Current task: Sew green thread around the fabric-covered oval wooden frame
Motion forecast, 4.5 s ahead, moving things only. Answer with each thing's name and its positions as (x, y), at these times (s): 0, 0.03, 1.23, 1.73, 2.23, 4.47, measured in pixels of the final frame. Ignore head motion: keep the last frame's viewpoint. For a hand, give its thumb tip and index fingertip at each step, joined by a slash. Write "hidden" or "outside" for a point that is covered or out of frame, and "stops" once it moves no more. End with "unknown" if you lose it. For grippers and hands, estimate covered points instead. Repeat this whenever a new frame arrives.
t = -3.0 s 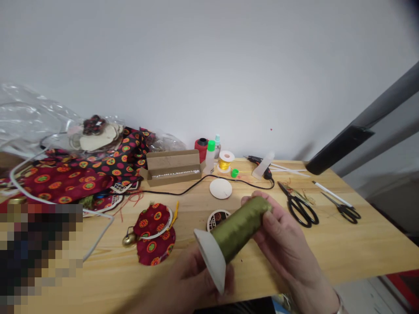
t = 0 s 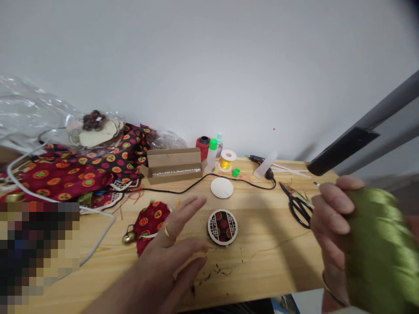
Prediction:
green thread spool with white base: (373, 254) (376, 255) (286, 264) (334, 231) (255, 196) (253, 194)
strand of green thread: hidden hidden (195, 241) (194, 252) (218, 259) (223, 218)
left hand: (191, 256)/(207, 250) (193, 254)/(211, 236) (156, 218)/(157, 230) (156, 237)/(150, 259) (203, 245)/(210, 261) (210, 227)/(216, 195)

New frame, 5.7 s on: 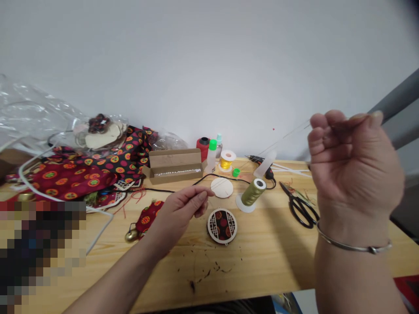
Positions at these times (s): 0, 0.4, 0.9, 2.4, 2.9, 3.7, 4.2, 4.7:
green thread spool with white base: (251, 194) (251, 194) (251, 194) (251, 194) (251, 194) (224, 189) (232, 188) (232, 188)
strand of green thread: (263, 152) (271, 166) (283, 174) (295, 180) (229, 193) (218, 185) (213, 196) (223, 194)
left hand: (207, 193)/(214, 196) (214, 190)/(219, 195) (217, 190)/(220, 194) (218, 190)/(218, 195) (216, 192)/(218, 196) (205, 192)/(208, 198) (212, 194)/(214, 201) (214, 194)/(216, 201)
right hand: (372, 115)/(356, 121) (376, 131)/(366, 139) (388, 149)/(393, 156) (357, 171)/(362, 170) (274, 191)/(272, 167) (234, 179)/(230, 180) (221, 198)/(221, 203) (239, 192)/(232, 200)

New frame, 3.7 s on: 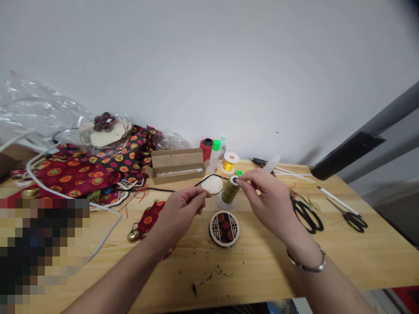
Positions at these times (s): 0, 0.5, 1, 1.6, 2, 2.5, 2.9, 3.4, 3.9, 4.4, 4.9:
green thread spool with white base: (229, 191) (239, 192) stops
strand of green thread: (223, 187) (217, 198) (227, 197) (226, 197) (224, 198) (245, 195) (251, 195) (251, 195) (249, 194) (222, 197) (222, 205)
left hand: (209, 193)/(212, 200) (216, 196)/(218, 203) (219, 196)/(220, 203) (221, 196)/(220, 204) (220, 196)/(221, 204) (222, 195)/(221, 204) (223, 196)/(224, 206) (217, 194)/(218, 200) (214, 198)/(215, 203) (220, 198)/(221, 207) (222, 201)/(223, 206)
right hand: (239, 182)/(235, 183) (225, 200)/(225, 205) (244, 195)/(237, 202) (236, 201)/(228, 197) (231, 201)/(230, 208) (269, 194)/(269, 202) (280, 194)/(278, 200) (284, 193)/(283, 200) (284, 194)/(282, 201) (224, 208)/(221, 197) (222, 208)/(225, 224)

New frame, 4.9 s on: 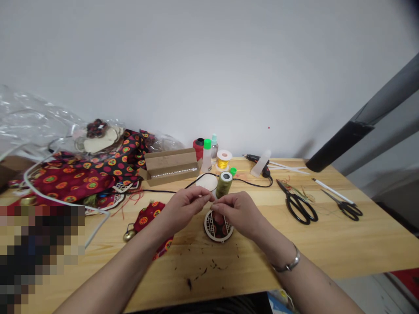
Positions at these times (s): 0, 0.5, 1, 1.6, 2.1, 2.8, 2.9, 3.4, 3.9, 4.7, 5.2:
strand of green thread: (212, 201) (222, 203) (236, 195) (236, 204) (228, 208) (231, 193) (230, 192) (235, 190) (232, 202) (210, 216) (211, 213)
left hand: (211, 197)/(214, 202) (211, 198)/(212, 204) (201, 194)/(202, 203) (210, 199)/(221, 188) (223, 212)/(228, 220) (180, 206)/(184, 210) (177, 207)/(181, 212) (173, 207)/(175, 214) (193, 215)/(193, 224) (209, 216)/(208, 234) (203, 214)/(202, 226)
right hand: (213, 205)/(216, 220) (231, 208)/(237, 220) (269, 191)/(270, 205) (241, 202)/(248, 217) (228, 208)/(234, 219) (279, 182)/(286, 194) (285, 179)/(290, 189) (299, 175)/(304, 185) (268, 185)/(268, 193) (217, 215)/(213, 221) (223, 210)/(222, 217)

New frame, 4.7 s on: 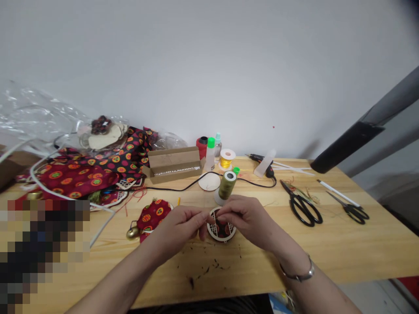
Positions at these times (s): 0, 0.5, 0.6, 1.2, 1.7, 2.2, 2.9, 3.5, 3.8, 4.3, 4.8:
strand of green thread: (213, 215) (215, 212) (215, 212) (216, 207) (222, 208) (218, 213) (216, 217) (228, 200) (234, 196) (240, 196) (210, 228)
left hand: (212, 215)/(211, 234) (207, 213)/(205, 225) (208, 215)/(203, 227) (195, 210)/(192, 221) (191, 207)/(197, 195) (219, 213)/(221, 229) (213, 220)/(217, 228) (181, 204)/(183, 208) (178, 203)/(178, 210) (176, 205)/(178, 213) (207, 227)/(204, 247)
right hand: (221, 215)/(216, 221) (227, 209)/(225, 216) (227, 209)/(226, 216) (239, 201)/(239, 208) (234, 206)/(233, 212) (222, 214)/(221, 225) (223, 215)/(220, 223) (276, 194)/(276, 199) (291, 191)/(292, 196) (304, 186)/(305, 196) (245, 215)/(239, 207)

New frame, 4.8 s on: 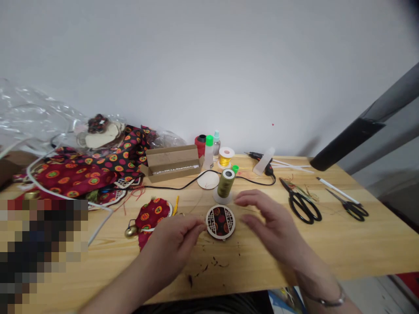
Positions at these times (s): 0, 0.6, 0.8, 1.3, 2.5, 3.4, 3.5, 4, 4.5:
strand of green thread: (208, 226) (213, 229) (212, 228) (215, 217) (213, 213) (212, 217) (212, 217) (210, 220) (200, 215)
left hand: (204, 225)/(202, 246) (211, 232)/(209, 249) (208, 228)/(205, 248) (204, 220)/(204, 235) (210, 217)/(216, 213) (208, 219)/(217, 216) (208, 219)/(217, 218) (205, 222)/(211, 227) (198, 219)/(201, 228)
right hand: (242, 213)/(237, 205) (214, 235)/(204, 233) (217, 228)/(209, 233) (226, 217)/(222, 223) (218, 212)/(217, 216) (214, 219)/(211, 225) (213, 219)/(210, 225) (214, 220)/(211, 226) (279, 198)/(274, 191)

